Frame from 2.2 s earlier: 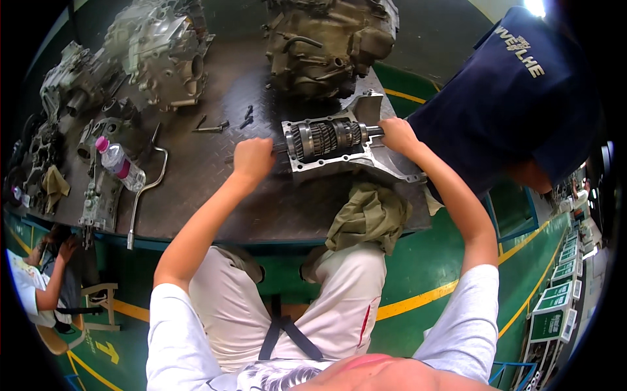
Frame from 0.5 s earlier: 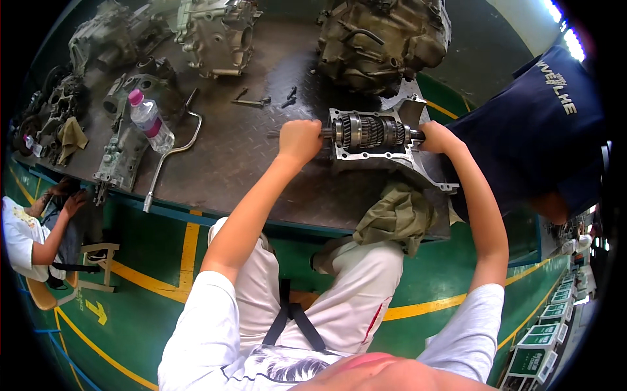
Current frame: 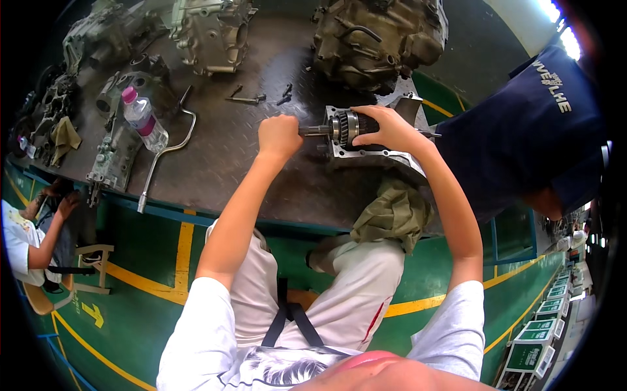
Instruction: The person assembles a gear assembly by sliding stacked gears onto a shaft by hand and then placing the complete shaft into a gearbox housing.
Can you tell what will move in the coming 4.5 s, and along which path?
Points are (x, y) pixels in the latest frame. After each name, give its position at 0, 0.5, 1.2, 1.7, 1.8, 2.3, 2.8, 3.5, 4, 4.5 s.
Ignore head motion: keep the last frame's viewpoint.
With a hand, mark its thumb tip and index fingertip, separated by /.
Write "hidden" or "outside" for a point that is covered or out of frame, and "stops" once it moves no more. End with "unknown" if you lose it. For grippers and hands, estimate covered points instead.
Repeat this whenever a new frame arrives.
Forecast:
left hand: (292, 132)/(289, 130) (294, 132)/(293, 130) (298, 132)/(298, 130) (286, 111)/(277, 108) (275, 108)/(272, 108) (267, 108)/(271, 121) (278, 105)/(275, 120) (270, 108)/(269, 120) stops
right hand: (359, 141)/(357, 107) (347, 149)/(348, 107) (344, 143)/(345, 107) (351, 144)/(347, 106) (350, 147)/(346, 109) (354, 145)/(348, 109) (358, 147)/(355, 107) (442, 149)/(446, 135) (394, 143)/(398, 115) (384, 144)/(385, 112)

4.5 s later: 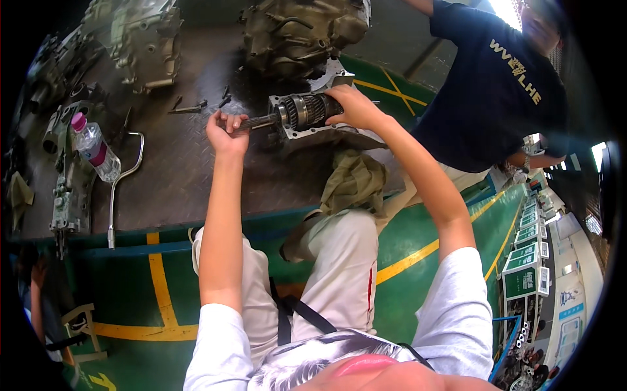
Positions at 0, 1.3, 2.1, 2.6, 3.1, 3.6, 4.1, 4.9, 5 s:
left hand: (220, 110)/(222, 120) (216, 110)/(217, 119) (219, 111)/(221, 120) (220, 109)/(222, 117) (255, 132)/(250, 124) (249, 126)/(246, 128) stops
right hand: (331, 121)/(325, 92) (305, 96)/(310, 96) (307, 86)/(307, 87) (363, 112)/(355, 102) (360, 115)/(360, 108) (364, 111)/(364, 110) stops

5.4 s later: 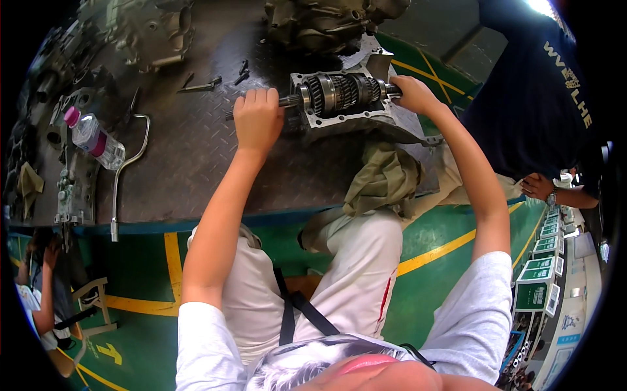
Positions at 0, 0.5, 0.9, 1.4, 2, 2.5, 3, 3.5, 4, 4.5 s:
left hand: (275, 101)/(271, 104) (277, 110)/(270, 99) (276, 109)/(270, 102) (276, 108)/(275, 109) (278, 113)/(272, 109) (265, 100)/(266, 101) (262, 107)/(263, 102) (261, 118)/(258, 113) (268, 106)/(267, 103) (266, 106)/(261, 105)
right hand: (398, 100)/(395, 89) (414, 95)/(395, 76) (396, 79)/(380, 63) (353, 80)/(343, 69) (330, 66)/(330, 66) (366, 77)/(360, 69) (406, 99)/(396, 84) (394, 99)/(386, 84) (390, 94)/(380, 76) (363, 99)/(352, 73)

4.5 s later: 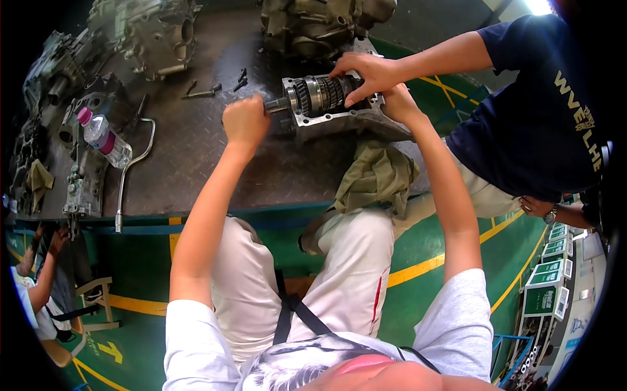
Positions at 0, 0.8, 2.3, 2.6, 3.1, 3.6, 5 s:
steel shaft with stacked gears: (323, 95) (325, 93) (332, 93) (331, 91) (344, 85) (333, 90) (327, 89)
left hand: (261, 109)/(256, 108) (260, 108)/(256, 108) (317, 109)/(312, 81) (312, 110)/(303, 87) (327, 111)/(320, 80) (327, 111)/(322, 81) (327, 109)/(314, 84)
right hand: (351, 99)/(340, 75) (387, 100)/(378, 82) (393, 101)/(384, 88) (387, 94)/(377, 81) (389, 78)/(375, 59) (356, 100)/(335, 69) (354, 102)/(330, 70)

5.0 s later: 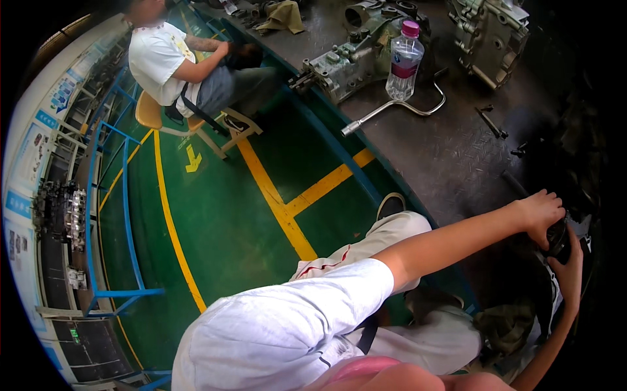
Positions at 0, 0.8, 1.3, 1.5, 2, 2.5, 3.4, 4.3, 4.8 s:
left hand: (542, 247)/(553, 219) (547, 246)/(553, 221) (544, 246)/(552, 221) (537, 233)/(547, 204) (542, 238)/(552, 209) (541, 220)/(544, 194) (533, 186)/(514, 184) (531, 179)/(522, 181) (518, 204)/(518, 191)
right hand: (555, 263)/(569, 223) (557, 260)/(568, 219) (554, 262)/(568, 225) (543, 248)/(558, 214) (540, 247)/(559, 210) (546, 255)/(565, 220) (546, 250)/(565, 219) (567, 282)/(568, 280) (565, 281)/(568, 280)

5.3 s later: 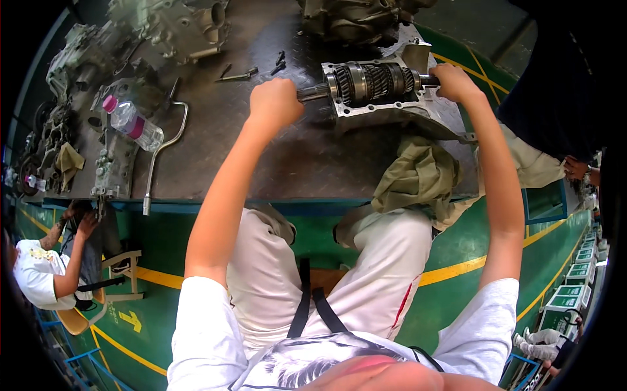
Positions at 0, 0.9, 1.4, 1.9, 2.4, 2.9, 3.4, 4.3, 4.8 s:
left hand: (288, 100)/(284, 97) (297, 97)/(293, 93) (297, 96)/(290, 93) (299, 95)/(289, 95) (295, 94)/(291, 95) (310, 98)/(304, 90) (309, 97)/(302, 87) (308, 99)/(299, 88) (306, 101)/(299, 89)
right hand: (444, 92)/(434, 78) (404, 55)/(402, 49) (404, 56)/(402, 50) (405, 58)/(401, 51) (399, 50)/(402, 46) (367, 66)/(366, 56) (367, 65)/(364, 54) (348, 70)/(367, 54) (344, 73)/(367, 53)

